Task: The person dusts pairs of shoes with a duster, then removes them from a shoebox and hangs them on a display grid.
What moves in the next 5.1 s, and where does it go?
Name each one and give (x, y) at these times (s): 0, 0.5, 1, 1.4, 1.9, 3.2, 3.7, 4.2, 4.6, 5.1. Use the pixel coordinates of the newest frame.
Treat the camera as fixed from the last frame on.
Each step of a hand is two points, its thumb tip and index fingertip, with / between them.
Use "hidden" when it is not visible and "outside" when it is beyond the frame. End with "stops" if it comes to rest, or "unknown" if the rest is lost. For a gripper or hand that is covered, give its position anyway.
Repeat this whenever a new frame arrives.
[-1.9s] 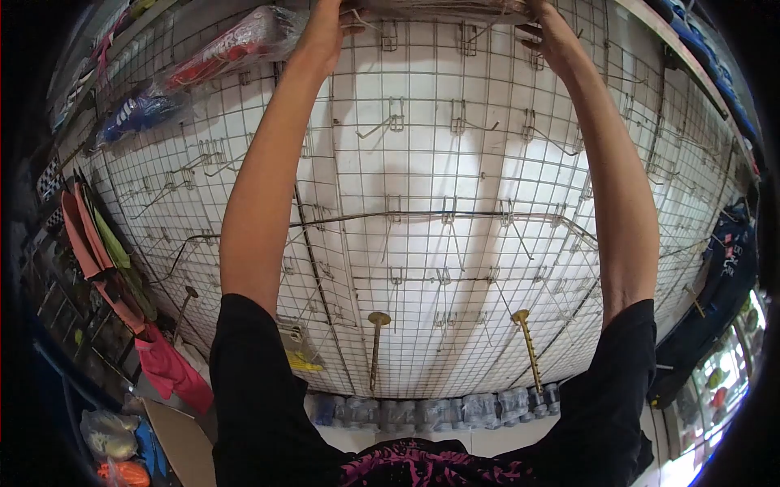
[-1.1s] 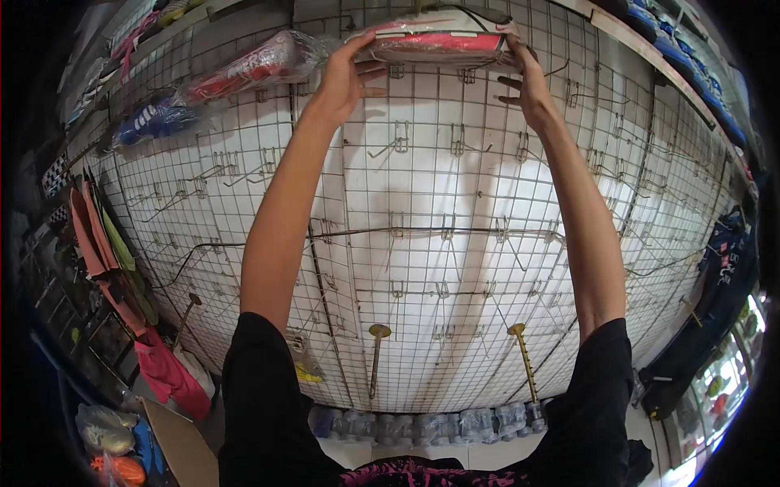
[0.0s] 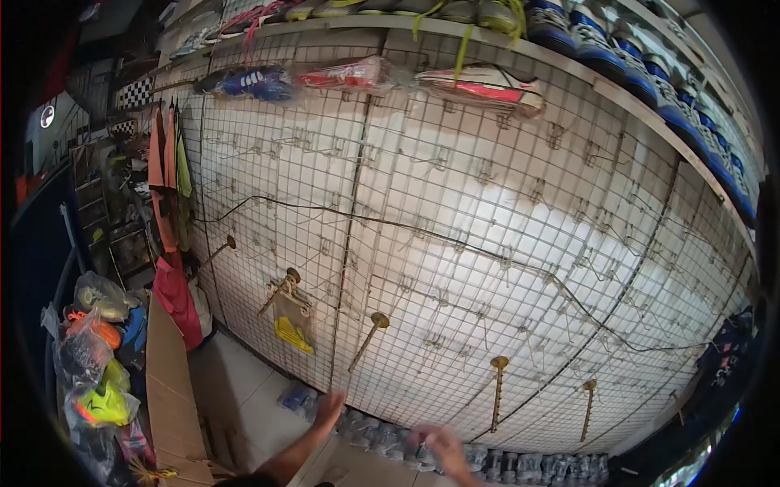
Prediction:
dark feather duster: (136, 472) (136, 472) (136, 472) (138, 474) (173, 459) (124, 325) (127, 310) (140, 356) (136, 348) (72, 311)
neon yellow shoes in plastic bag: (107, 399) (107, 399) (107, 399) (107, 399) (107, 399) (114, 397) (101, 397) (94, 413) (105, 435) (119, 451)
black shoes in plastic bag: (83, 356) (83, 356) (83, 356) (83, 356) (83, 356) (74, 363) (70, 357) (73, 361) (84, 380) (88, 391)
left hand: (342, 407)/(343, 401) outside outside outside unknown
right hand: (424, 441)/(415, 432) outside outside (145, 471)/(141, 456) outside/(191, 485) (111, 375)/(118, 382) (99, 369)/(99, 375) (86, 403)/(91, 403) (88, 420)/(94, 418) (68, 399)/(72, 396)

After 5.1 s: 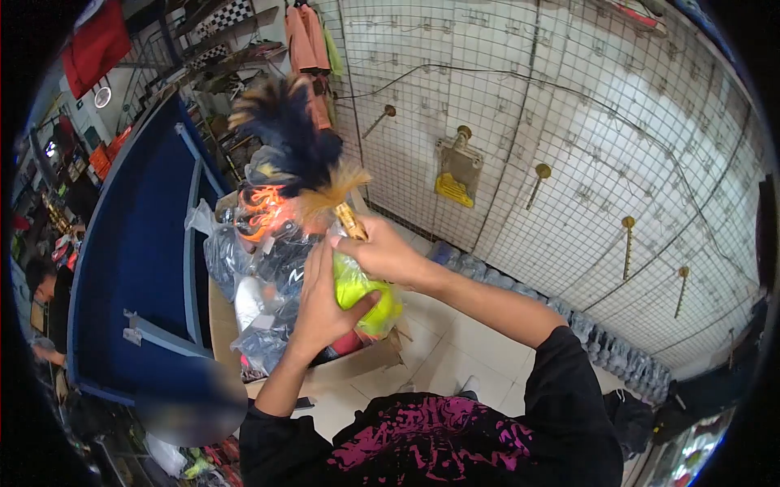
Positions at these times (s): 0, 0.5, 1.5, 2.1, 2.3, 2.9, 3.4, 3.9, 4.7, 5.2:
dark feather duster: (302, 156) (253, 257) (579, 302) (578, 320) (576, 314) (627, 279) (618, 307) (591, 295) (582, 310) (604, 309)
neon yellow shoes in plastic bag: (363, 296) (358, 299) (569, 330) (573, 359) (571, 357) (571, 305) (577, 298) (587, 294) (581, 270) (576, 261)
left hand: (365, 296)/(333, 240) (339, 284)/(331, 269) (515, 336)/(512, 329) (531, 325)/(527, 322) (540, 316)/(535, 313) (550, 283)/(559, 285) (554, 284)/(564, 283) (557, 276)/(567, 276) (548, 263)/(558, 261) (545, 254)/(556, 253)
right hand: (332, 238)/(332, 235) (342, 258)/(344, 234) (605, 322)/(605, 312) (607, 326)/(605, 315) (605, 320)/(606, 313) (623, 319)/(625, 317) (604, 343)/(606, 339) (597, 342)/(601, 336) (597, 353)/(600, 346) (598, 354)/(603, 347)

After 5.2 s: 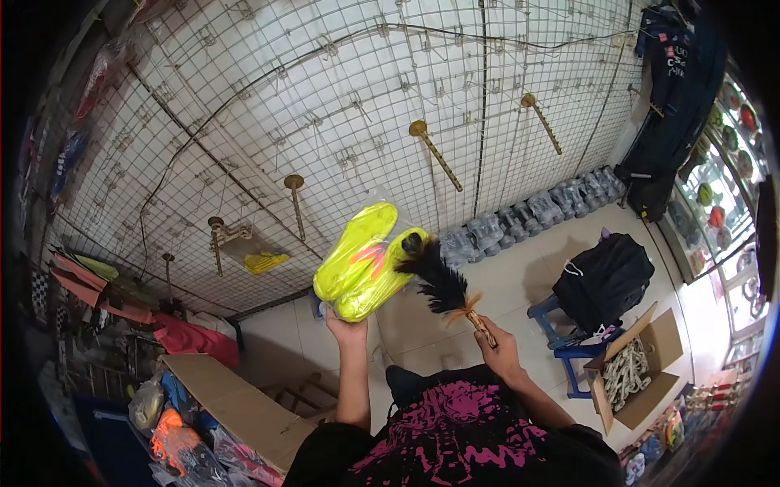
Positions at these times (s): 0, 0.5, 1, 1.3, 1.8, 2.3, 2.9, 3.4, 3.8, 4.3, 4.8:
dark feather duster: (441, 284) (416, 282) (395, 302) (490, 248) (492, 270) (520, 248) (505, 217) (437, 288) (418, 302) (422, 288) (428, 273)
neon yellow shoes in plastic bag: (367, 264) (378, 261) (390, 259) (405, 277) (452, 316) (449, 297) (425, 284) (393, 268) (379, 276) (353, 288) (347, 291)
left hand: (328, 297)/(339, 279) (327, 293)/(338, 274) (326, 288)/(338, 271) (346, 291)/(353, 270) (435, 334)/(427, 319) (402, 303)/(396, 281) (366, 301)/(374, 288) (341, 295)/(344, 280) (325, 298)/(333, 287) (293, 311)/(308, 307) (292, 335)/(310, 334)
right hand: (476, 336)/(479, 320) (459, 332)/(461, 314) (456, 323)/(458, 309) (484, 280)/(461, 290) (493, 285)/(467, 285) (507, 277)/(485, 272) (508, 271)/(498, 270) (483, 334)/(481, 320) (473, 335)/(470, 322) (466, 338)/(462, 328) (471, 326)/(467, 315)

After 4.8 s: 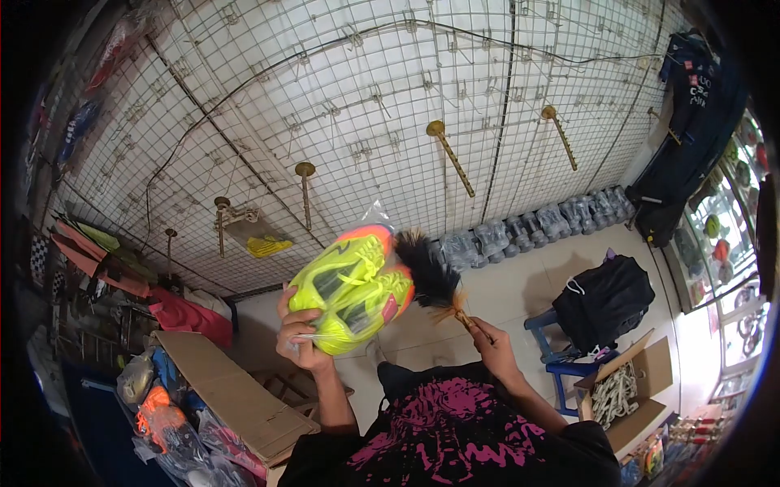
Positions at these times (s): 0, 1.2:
neon yellow shoes in plastic bag: (351, 290) (399, 334)
left hand: (291, 330)/(309, 330) (402, 363)/(400, 361)
right hand: (471, 335)/(467, 324) (493, 299)/(483, 290)

